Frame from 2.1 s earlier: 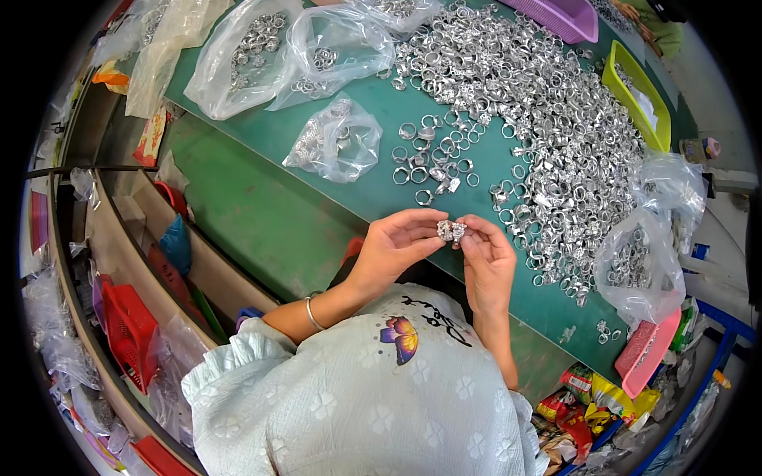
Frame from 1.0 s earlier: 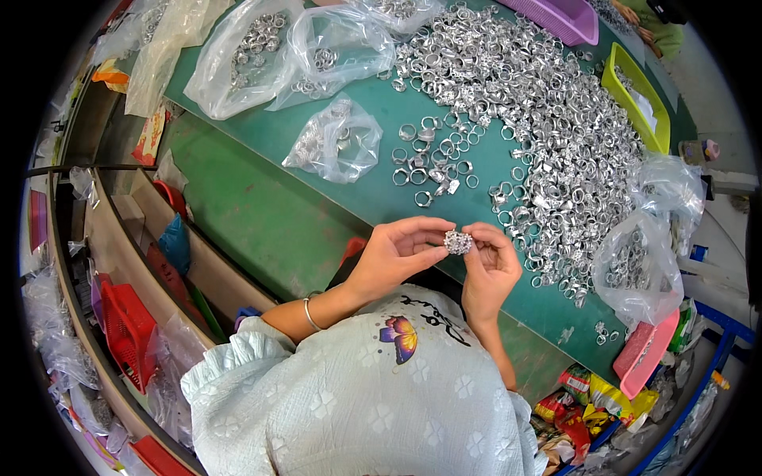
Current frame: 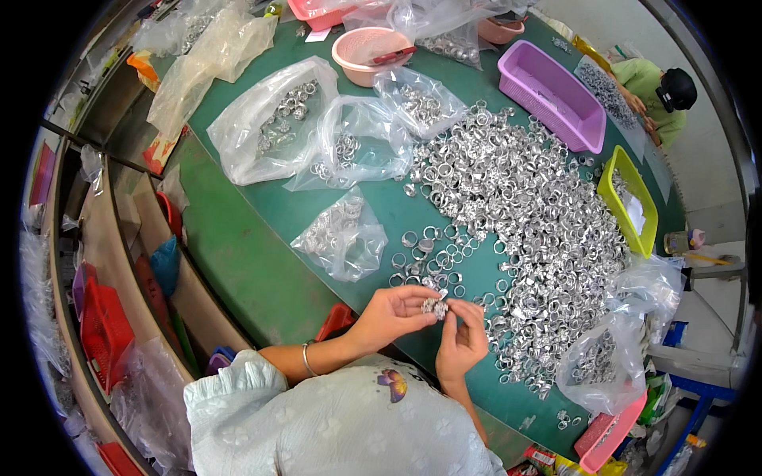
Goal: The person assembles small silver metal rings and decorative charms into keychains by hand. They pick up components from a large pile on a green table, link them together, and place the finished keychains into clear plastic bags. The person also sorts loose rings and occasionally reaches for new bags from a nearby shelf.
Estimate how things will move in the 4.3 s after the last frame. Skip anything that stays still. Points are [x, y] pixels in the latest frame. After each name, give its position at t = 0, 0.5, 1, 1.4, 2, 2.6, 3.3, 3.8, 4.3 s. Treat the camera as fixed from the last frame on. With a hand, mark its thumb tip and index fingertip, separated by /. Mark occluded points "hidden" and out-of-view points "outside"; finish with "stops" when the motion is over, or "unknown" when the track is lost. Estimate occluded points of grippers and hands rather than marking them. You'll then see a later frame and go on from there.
bunch of ornate silver rings: [435, 308] [437, 291] [428, 277] [427, 289] [430, 290] [426, 286] [439, 286] [436, 268] hidden
ornate silver ring: hidden hidden hidden hidden [450, 123] [453, 163] [458, 289] hidden hidden
left hand: [432, 318]/[439, 295] [434, 298]/[444, 274] [425, 289]/[430, 261] [423, 299]/[430, 274] [426, 300]/[433, 276] [423, 298]/[426, 271] [430, 303]/[432, 268] [436, 274]/[444, 258] [411, 63]/[412, 52]
right hand: [450, 314]/[453, 305] [456, 312]/[461, 299] [477, 235]/[473, 223] [434, 114]/[439, 107] [466, 123]/[449, 107] [472, 161]/[451, 158] [448, 295]/[452, 291] [450, 293]/[463, 273] [485, 324]/[494, 315]

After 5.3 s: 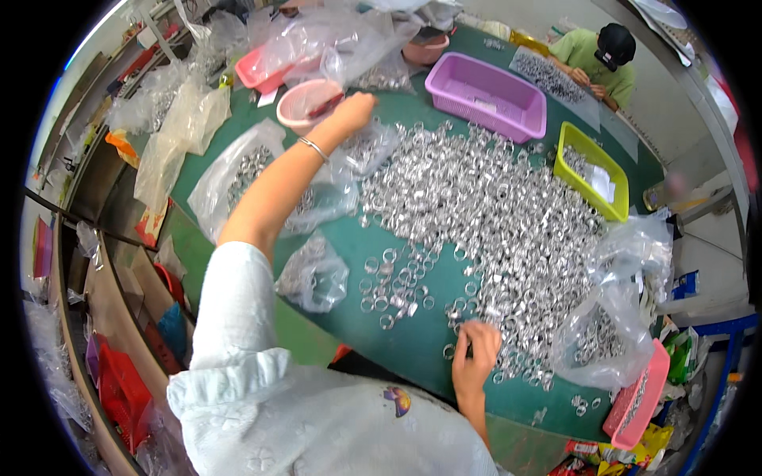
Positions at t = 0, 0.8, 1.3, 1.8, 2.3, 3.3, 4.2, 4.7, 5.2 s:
silver ring: hidden hidden hidden hidden hidden hidden [369, 306] [360, 330] [380, 313]
left hand: [364, 111]/[375, 105] [396, 125]/[404, 120] [348, 138]/[358, 134] [347, 118]/[352, 118] [387, 116]/[384, 111] [375, 163]/[373, 133] [357, 321]/[367, 305] [364, 323]/[357, 314] [342, 330]/[338, 319]
right hand: [462, 333]/[465, 328] [477, 340]/[478, 336] [478, 336]/[480, 332] [484, 332]/[486, 327] [484, 332]/[486, 327] [454, 354]/[462, 344] [452, 360]/[451, 353] [390, 354]/[391, 340] [371, 323]/[378, 319]

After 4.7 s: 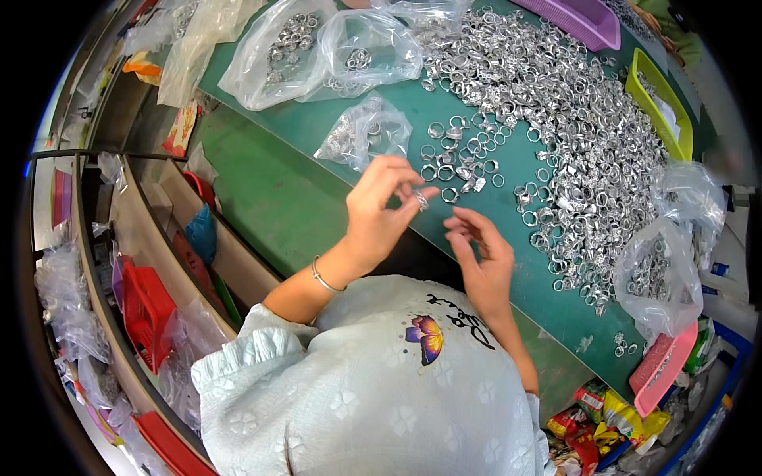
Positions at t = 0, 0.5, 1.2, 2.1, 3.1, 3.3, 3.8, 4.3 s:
small clear bag of rings: [367, 133] [367, 133] [367, 133] [373, 140] [390, 127] [391, 138] [371, 123] [379, 148]
silver ring: [420, 200] [445, 182] hidden hidden hidden hidden hidden hidden
left hand: [425, 193]/[420, 178] [396, 201]/[395, 184] [433, 209]/[440, 181] [346, 134]/[344, 131] [371, 96]/[360, 92] [374, 107]/[364, 99] [349, 95]/[356, 105] [356, 127]/[371, 131]
right hand: [451, 234]/[455, 216] [432, 194]/[442, 189] [471, 209]/[472, 197] [413, 121]/[407, 109] [441, 110]/[436, 97] [437, 112]/[424, 102] [415, 101]/[401, 105] [423, 113]/[413, 119]

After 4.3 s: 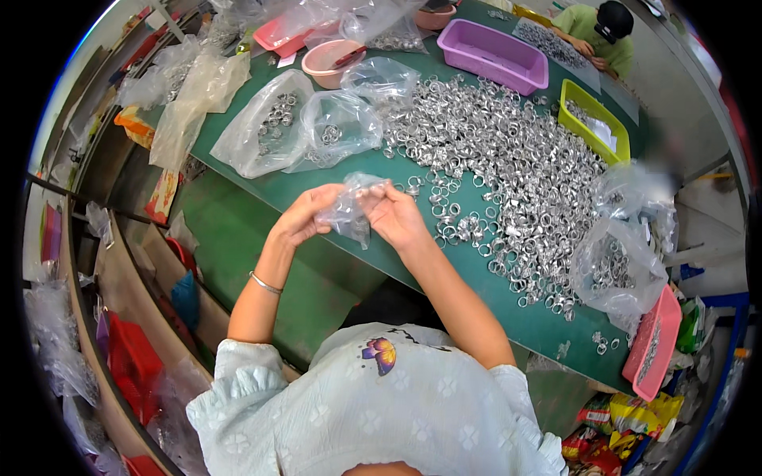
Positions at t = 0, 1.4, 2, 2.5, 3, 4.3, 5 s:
small clear bag of rings: [351, 208] [330, 176] [339, 187] stops
left hand: [332, 192]/[344, 195] [322, 206]/[338, 198] [430, 225]/[444, 199] [419, 249]/[433, 228] [400, 230]/[406, 213] [404, 237]/[418, 233] [406, 238]/[421, 233]
right hand: [384, 177]/[376, 183] [455, 192]/[458, 179] [474, 255]/[474, 235] [461, 214]/[465, 200] [445, 201]/[454, 187] [432, 226]/[427, 221] [440, 198]/[444, 192]

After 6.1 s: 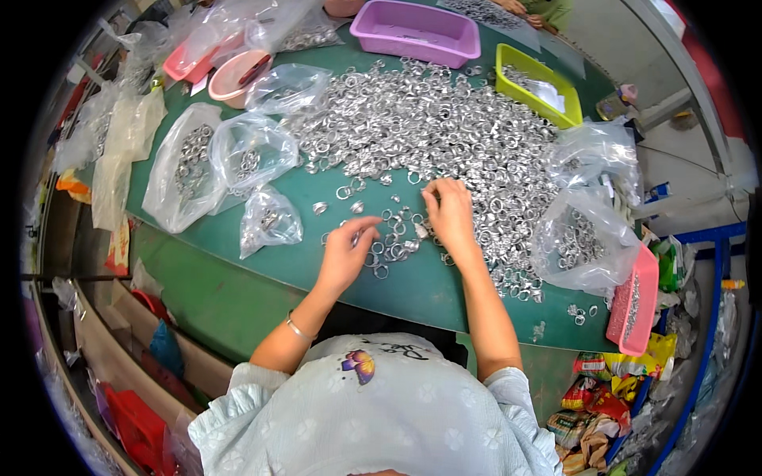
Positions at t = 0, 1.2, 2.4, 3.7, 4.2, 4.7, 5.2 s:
empty clear plastic bag: hidden [609, 141] [613, 142] [585, 123] [590, 127] [602, 121] [596, 125]
left hand: [375, 231]/[379, 220] [362, 236]/[365, 229] [326, 250]/[324, 239] [326, 247]/[331, 242] [327, 249]/[330, 246] [333, 256]/[333, 258] [366, 254]/[371, 245]
right hand: [427, 194]/[430, 195] [550, 203]/[547, 175] [580, 142]/[597, 147] [551, 148]/[553, 139] [551, 141]/[569, 134] [561, 139]/[584, 130] [592, 158]/[597, 142]

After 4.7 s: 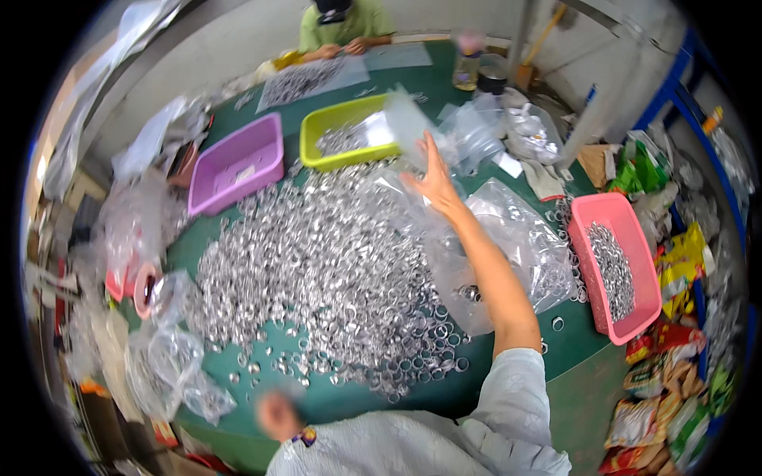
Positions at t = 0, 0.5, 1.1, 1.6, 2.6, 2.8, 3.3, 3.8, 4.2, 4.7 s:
empty clear plastic bag: [413, 125] [386, 151] [401, 194] stops
small stack of silver rings: hidden hidden hidden hidden [291, 428] [294, 434] [311, 435] [302, 431] [306, 431] [311, 431]
left hand: [279, 397]/[280, 398] [285, 395]/[283, 389] [260, 407]/[260, 396] [279, 414]/[288, 403] [277, 412]/[278, 396] [282, 418]/[289, 405] [307, 419]/[318, 409] [294, 417]/[296, 401] [281, 411]/[282, 397] [301, 410]/[316, 403]
right hand: [408, 170]/[433, 135] [445, 168]/[448, 139] [509, 132]/[534, 125] [287, 358]/[282, 352] [297, 385]/[287, 375] [293, 381]/[291, 376] [328, 384]/[333, 350] [323, 382]/[315, 376] [329, 361]/[326, 350] [316, 403]/[317, 401]

